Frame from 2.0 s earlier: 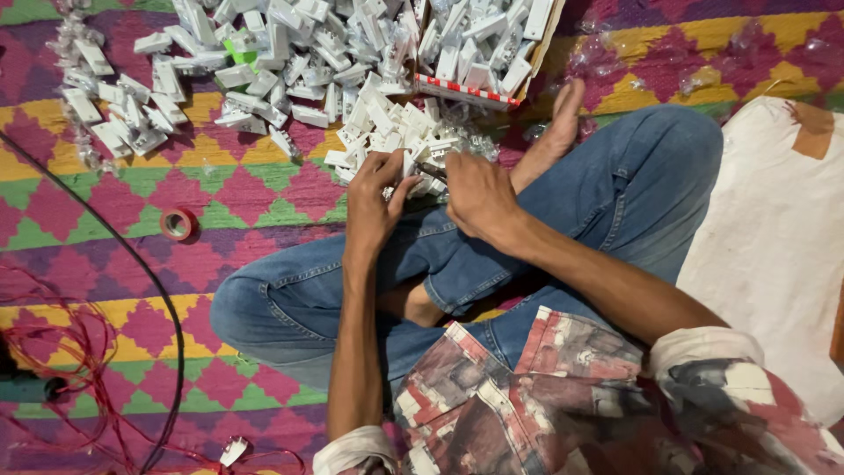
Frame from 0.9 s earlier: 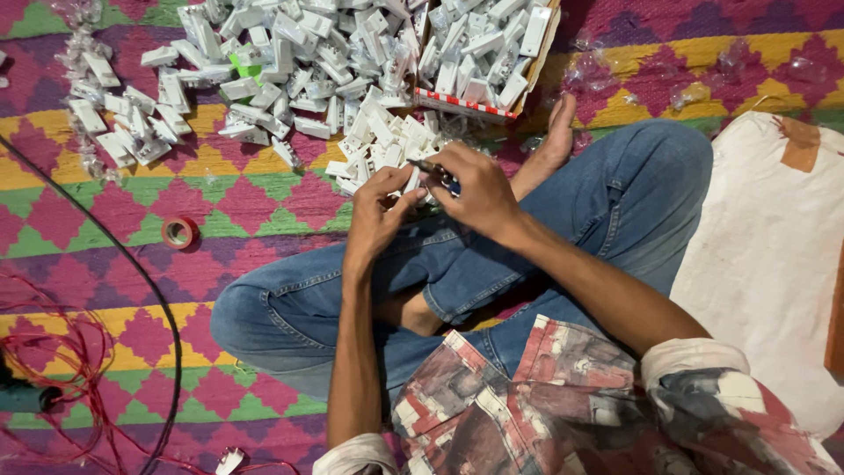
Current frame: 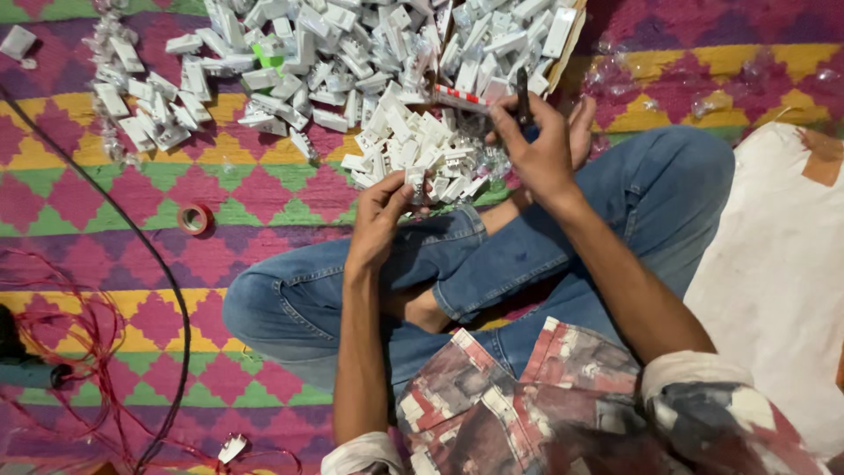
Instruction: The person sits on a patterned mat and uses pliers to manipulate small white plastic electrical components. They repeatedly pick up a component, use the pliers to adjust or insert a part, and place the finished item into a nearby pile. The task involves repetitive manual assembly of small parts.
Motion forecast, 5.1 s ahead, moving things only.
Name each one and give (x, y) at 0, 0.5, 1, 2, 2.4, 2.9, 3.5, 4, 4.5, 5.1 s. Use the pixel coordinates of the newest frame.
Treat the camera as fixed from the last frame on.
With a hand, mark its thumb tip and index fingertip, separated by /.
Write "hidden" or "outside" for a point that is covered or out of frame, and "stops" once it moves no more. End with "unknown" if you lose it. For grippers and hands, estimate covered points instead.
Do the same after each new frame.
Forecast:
blue-handled pliers: (524, 106) (493, 136) (457, 170) (464, 164) (469, 163) (465, 169) (459, 179) (467, 161) (528, 139) (623, 94)
white plastic switch: (415, 185) (417, 179) (424, 180) (435, 179) (437, 176) (431, 175) (416, 193) (398, 184) (410, 174) hidden
left hand: (411, 186)/(425, 176) (420, 190)/(421, 169) (424, 192)/(424, 167) (431, 189)/(429, 164) (430, 183)/(437, 169) (424, 174)/(442, 171) (405, 167)/(416, 209) (379, 158)/(405, 176) (378, 160)/(421, 153) (445, 187)/(436, 154)
right hand: (501, 108)/(501, 110) (465, 144)/(460, 132) (439, 184)/(440, 168) (449, 174)/(454, 167) (450, 174)/(454, 172) (448, 178)/(450, 174) (444, 194)/(441, 196) (451, 182)/(448, 181) (541, 95)/(520, 98) (585, 66)/(599, 57)

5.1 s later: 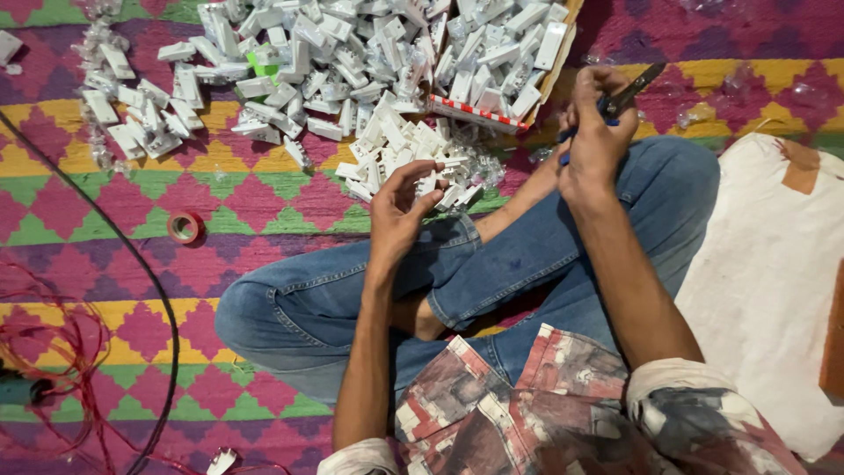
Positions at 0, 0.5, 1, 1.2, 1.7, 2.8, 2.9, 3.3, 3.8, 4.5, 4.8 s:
blue-handled pliers: (612, 104) (600, 103) (588, 100) (586, 100) (578, 100) (564, 103) (547, 109) (523, 130) (464, 180) (469, 192) (448, 184)
white plastic switch: (426, 183) (428, 188) (424, 187) (424, 188) (424, 188) (420, 189) (420, 189) (415, 186) (420, 178) (396, 171) (397, 167)
left hand: (440, 194)/(431, 161) (446, 193)/(426, 164) (444, 191)/(426, 170) (444, 190)/(427, 171) (443, 189)/(427, 170) (442, 187)/(425, 173) (442, 190)/(425, 175) (435, 187)/(417, 172) (430, 190)/(410, 164) (403, 173)/(388, 165) (403, 174)/(387, 164)
right hand: (575, 77)/(588, 68) (574, 86)/(602, 54) (551, 105)/(593, 61) (555, 92)/(581, 57) (540, 100)/(548, 84) (545, 105)/(606, 35) (546, 109)/(563, 31) (512, 128)/(507, 92) (438, 194)/(438, 175) (465, 210)/(443, 184) (450, 197)/(436, 181)

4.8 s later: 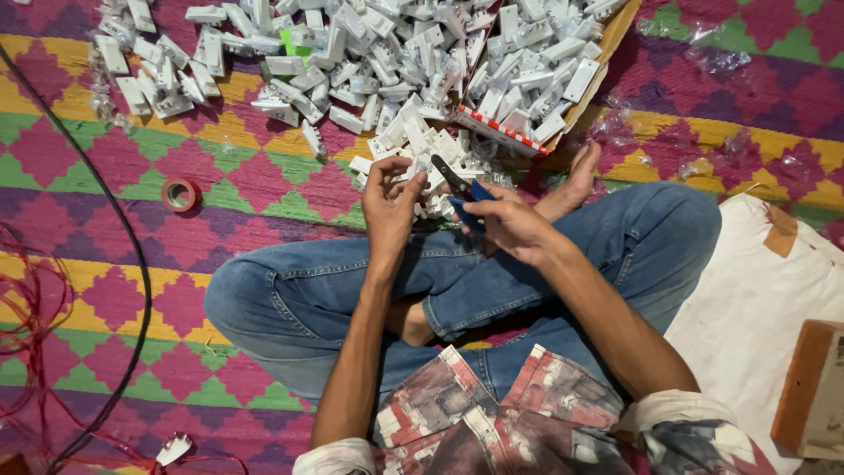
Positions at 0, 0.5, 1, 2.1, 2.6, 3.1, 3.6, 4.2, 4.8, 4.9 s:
blue-handled pliers: (463, 191) (470, 184) (479, 164) (489, 168) (475, 190) (456, 198) (558, 129) (557, 144) (469, 200) (464, 200)
white plastic switch: (417, 168) (419, 172) (422, 176) (424, 174) (444, 190) (433, 200) (431, 209) (434, 193) (437, 198) (439, 204)
left hand: (422, 175)/(407, 163) (429, 177)/(411, 161) (430, 183)/(416, 164) (428, 185)/(419, 161) (451, 198)/(443, 175) (436, 209)/(440, 191) (429, 220)/(436, 199) (438, 205)/(434, 176) (444, 214)/(444, 180) (450, 216)/(451, 190)
right hand: (464, 204)/(450, 187) (483, 203)/(469, 170) (497, 206)/(460, 155) (477, 181)/(475, 183) (459, 194)/(465, 177) (463, 213)/(463, 179) (535, 130)/(542, 131) (536, 138)/(531, 138) (455, 207)/(453, 179) (455, 213)/(446, 185)

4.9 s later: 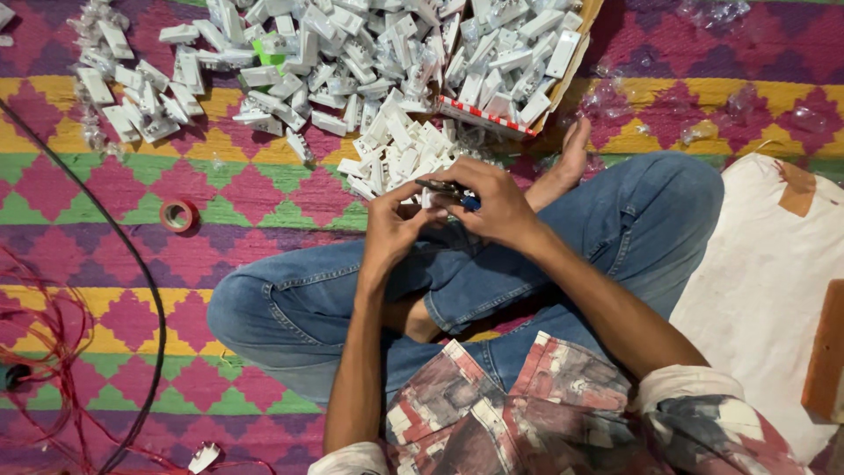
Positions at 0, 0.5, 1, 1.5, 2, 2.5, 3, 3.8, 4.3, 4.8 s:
blue-handled pliers: (451, 193) (449, 197) (441, 196) (455, 189) (457, 173) (457, 183) (463, 181) (468, 164) (468, 163) (455, 187)
white plastic switch: (429, 198) (428, 201) (426, 201) (432, 193) (425, 187) (433, 191) (438, 192) (398, 174) (411, 180) (416, 183)
left hand: (441, 209)/(440, 183) (437, 213)/(434, 179) (438, 212)/(431, 182) (439, 203)/(440, 170) (428, 194)/(412, 165) (436, 200)/(425, 178) (432, 198)/(418, 182) (401, 184)/(385, 160) (406, 189)/(398, 164) (410, 191)/(401, 163)
right hand: (444, 206)/(430, 179) (447, 212)/(433, 184) (464, 209)/(439, 182) (467, 202)/(448, 176) (438, 187)/(441, 177) (448, 190)/(452, 171) (454, 188)/(452, 168) (486, 206)/(453, 151) (482, 207)/(455, 147) (473, 198)/(468, 175)

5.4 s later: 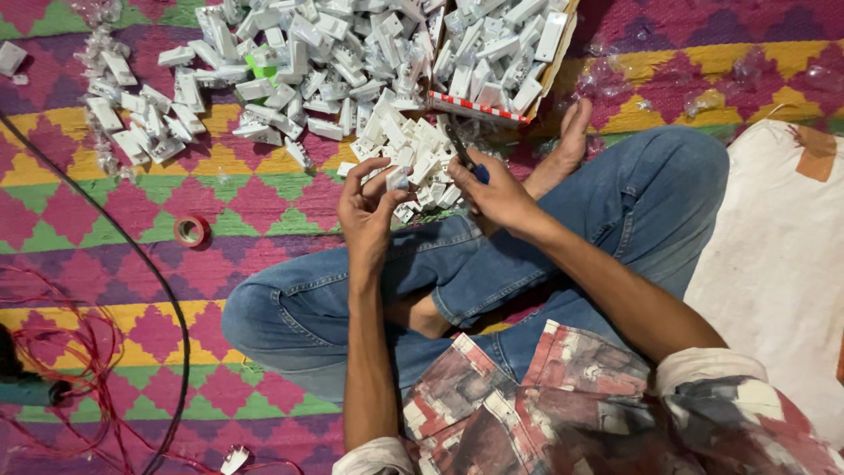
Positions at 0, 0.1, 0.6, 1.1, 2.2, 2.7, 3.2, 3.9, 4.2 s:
blue-handled pliers: (466, 156) (466, 157) (452, 184) (450, 177) (441, 193) (465, 164) (478, 157) (507, 133) (478, 152)
white plastic switch: (397, 179) (404, 180) (420, 190) (421, 189) (386, 197) (403, 210) (411, 208) hidden hidden
clear plastic wrapper: hidden hidden hidden hidden (416, 206) (421, 186) (436, 181) hidden hidden
left hand: (402, 189)/(385, 161) (409, 193)/(393, 163) (423, 200)/(420, 180) (410, 184)/(423, 178) (402, 177)/(398, 199) (389, 179)/(416, 174) (401, 178)/(422, 174) (388, 176)/(396, 165) (421, 176)/(437, 182)
right hand: (449, 168)/(451, 179) (445, 170)/(444, 173) (438, 192)/(435, 174) (438, 191)/(437, 188) (424, 211)/(417, 213) (448, 178)/(439, 178) (458, 170)/(454, 171) (480, 134)/(473, 134) (465, 158)/(448, 145)

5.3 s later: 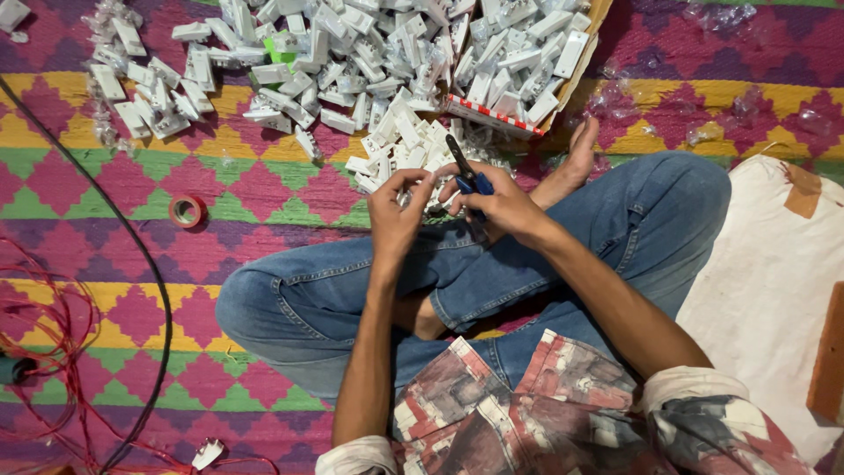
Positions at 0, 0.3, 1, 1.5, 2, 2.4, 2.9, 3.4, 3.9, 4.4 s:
blue-handled pliers: (467, 177) (466, 177) (467, 176) (458, 185) (480, 191) (499, 162) (571, 225) (717, 351) (525, 174) (470, 162)
left hand: (429, 176)/(428, 175) (438, 178)/(428, 177) (422, 176)/(425, 175) (440, 183)/(443, 193) (422, 178)/(416, 171) (384, 179)/(361, 166) (376, 169)/(374, 165) (379, 178)/(378, 160) (403, 185)/(393, 169) (420, 159)/(407, 135)
right hand: (456, 201)/(440, 175) (457, 201)/(436, 173) (461, 201)/(435, 166) (461, 209)/(430, 164) (474, 206)/(475, 138) (498, 179)/(499, 134) outside (685, 335)/(719, 298) (515, 189)/(515, 167) (460, 158)/(458, 138)

